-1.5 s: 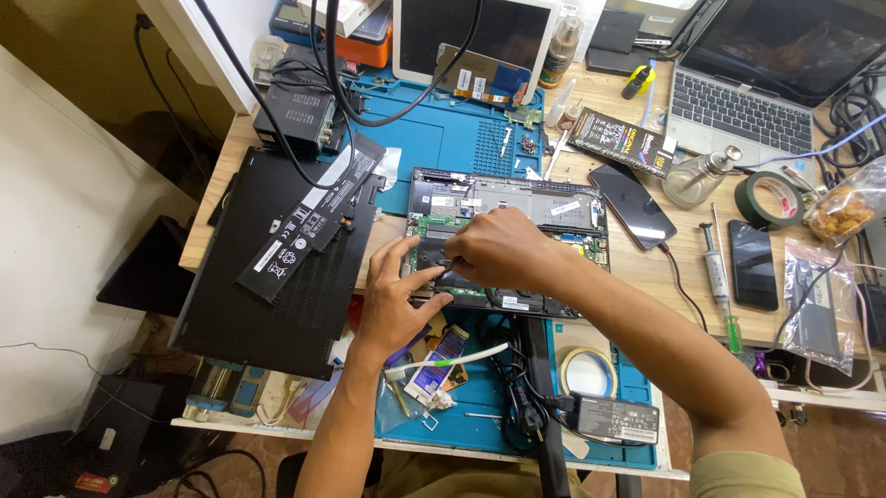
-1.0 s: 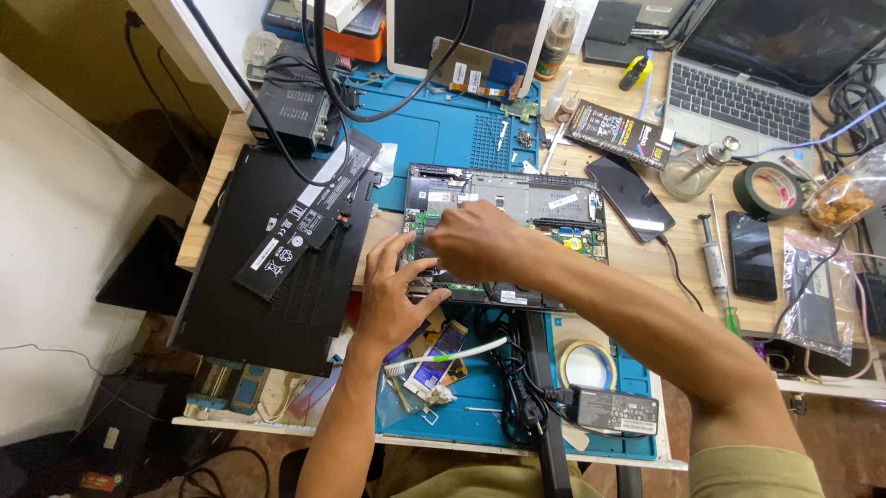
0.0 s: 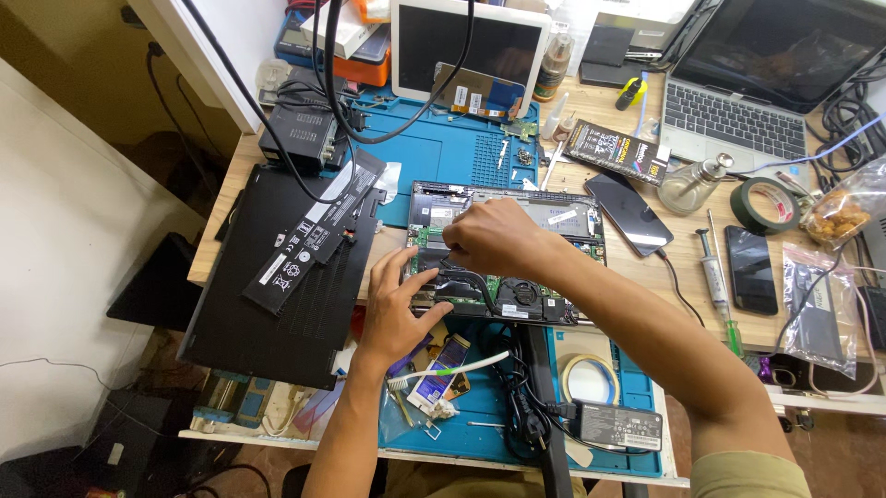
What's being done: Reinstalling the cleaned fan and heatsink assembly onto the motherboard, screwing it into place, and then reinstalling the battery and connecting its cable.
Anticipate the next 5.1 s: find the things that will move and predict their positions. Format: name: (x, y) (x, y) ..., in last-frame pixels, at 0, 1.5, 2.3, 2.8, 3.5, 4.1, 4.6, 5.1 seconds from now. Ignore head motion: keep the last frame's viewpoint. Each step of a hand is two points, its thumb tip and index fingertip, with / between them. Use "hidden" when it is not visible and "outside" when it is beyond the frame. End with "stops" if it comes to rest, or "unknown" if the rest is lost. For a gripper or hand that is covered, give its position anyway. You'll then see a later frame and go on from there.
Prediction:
left hand: (453, 304)/(436, 272) (459, 306)/(450, 275) (458, 304)/(445, 273) (459, 303)/(445, 272) (507, 306)/(501, 289) (521, 305)/(509, 287) (537, 300)/(523, 274) (543, 301)/(531, 273)
right hand: (457, 250)/(461, 252) (655, 285)/(662, 292) (550, 297)/(547, 288) (544, 282)/(531, 272) (537, 286)/(530, 277) (536, 294)/(539, 277) (540, 293)/(543, 280) (546, 291)/(547, 285)

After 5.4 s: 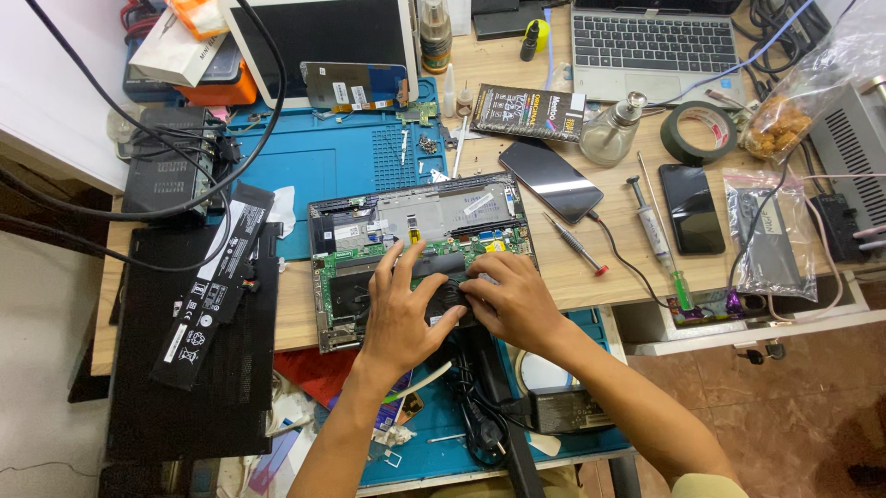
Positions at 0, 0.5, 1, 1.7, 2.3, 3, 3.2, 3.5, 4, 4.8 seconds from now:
left hand: (462, 308)/(445, 279) (462, 307)/(446, 281) (460, 307)/(442, 282) (450, 308)/(432, 291) (452, 284)/(453, 277) (462, 282)/(458, 283) (463, 283)/(458, 283) (465, 282)/(460, 282) (464, 284)/(455, 284) (450, 275)/(442, 274)
right hand: (468, 294)/(465, 290) (472, 292)/(466, 289) (471, 291)/(468, 288) (477, 291)/(468, 284) (495, 299)/(481, 294) (492, 294)/(477, 298) (487, 304)/(478, 305) (485, 304)/(479, 302) (480, 300)/(478, 301) (476, 295)/(466, 290)

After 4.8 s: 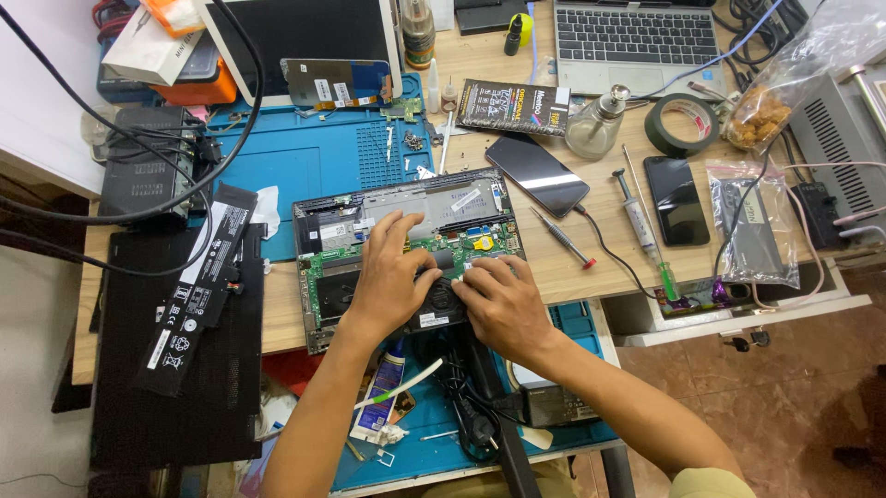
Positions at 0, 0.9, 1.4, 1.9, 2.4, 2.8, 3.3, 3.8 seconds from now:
left hand: (439, 272)/(430, 271) (409, 282)/(409, 279) (389, 290)/(400, 285) (394, 308)/(409, 302) (390, 309)/(405, 302) (393, 312)/(409, 304) (392, 299)/(408, 281) (396, 307)/(410, 291)
right hand: (465, 291)/(455, 286) (456, 282)/(445, 280) (438, 283)/(428, 282) (425, 293)/(420, 288) (429, 294)/(419, 288) stops

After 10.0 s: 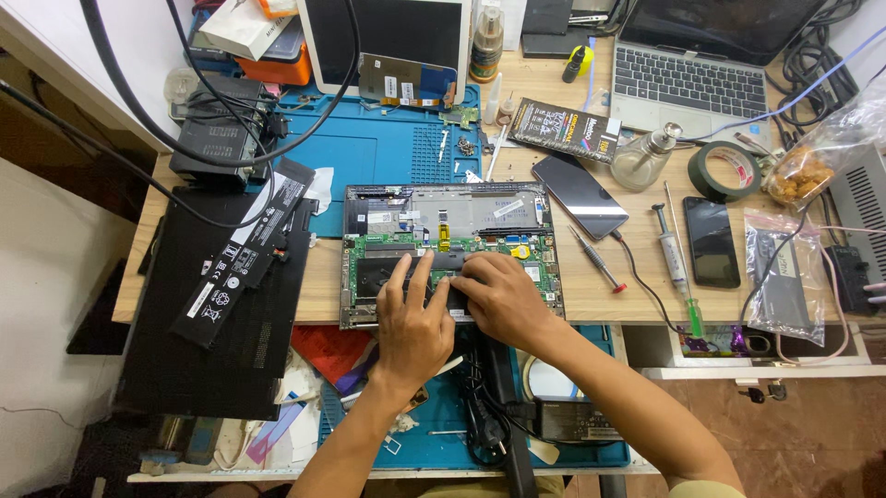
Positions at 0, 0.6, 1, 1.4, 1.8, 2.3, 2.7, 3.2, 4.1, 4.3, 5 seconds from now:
left hand: (438, 305)/(448, 281) (439, 305)/(446, 279) (433, 306)/(444, 283) (436, 303)/(446, 282) (439, 302)/(446, 281) (441, 302)/(448, 281) (431, 300)/(439, 279) (428, 302)/(435, 286) (434, 289)/(439, 279) (439, 286)/(444, 278) (446, 290)/(446, 274)
right hand: (468, 292)/(454, 284) (471, 294)/(456, 284) (466, 291)/(453, 282) (471, 284)/(453, 282) (471, 288)/(455, 282) (468, 285)/(457, 279) (464, 273)/(461, 269) (453, 271)/(458, 273) (467, 284)/(464, 282) stops

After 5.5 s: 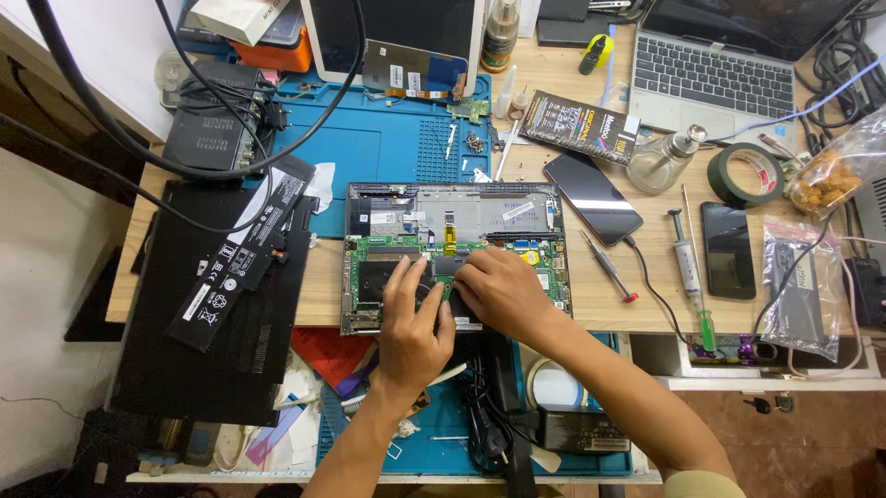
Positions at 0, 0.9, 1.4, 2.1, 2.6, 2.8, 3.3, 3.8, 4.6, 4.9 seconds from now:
left hand: (444, 301)/(443, 283) (443, 302)/(441, 291) (457, 282)/(454, 281) (474, 311)/(460, 288) (476, 332)/(454, 294) (475, 331)/(457, 296) (496, 344)/(478, 300) (438, 345)/(405, 306) (406, 346)/(386, 319) (385, 345)/(362, 319)
right hand: (459, 281)/(463, 280) (473, 267)/(476, 266) (535, 281)/(530, 278) (557, 317)/(552, 315) (596, 358)/(587, 355) (596, 363)/(589, 361) (597, 375)/(588, 375) (559, 390)/(554, 373) (479, 362)/(488, 314) (479, 349)/(491, 311)

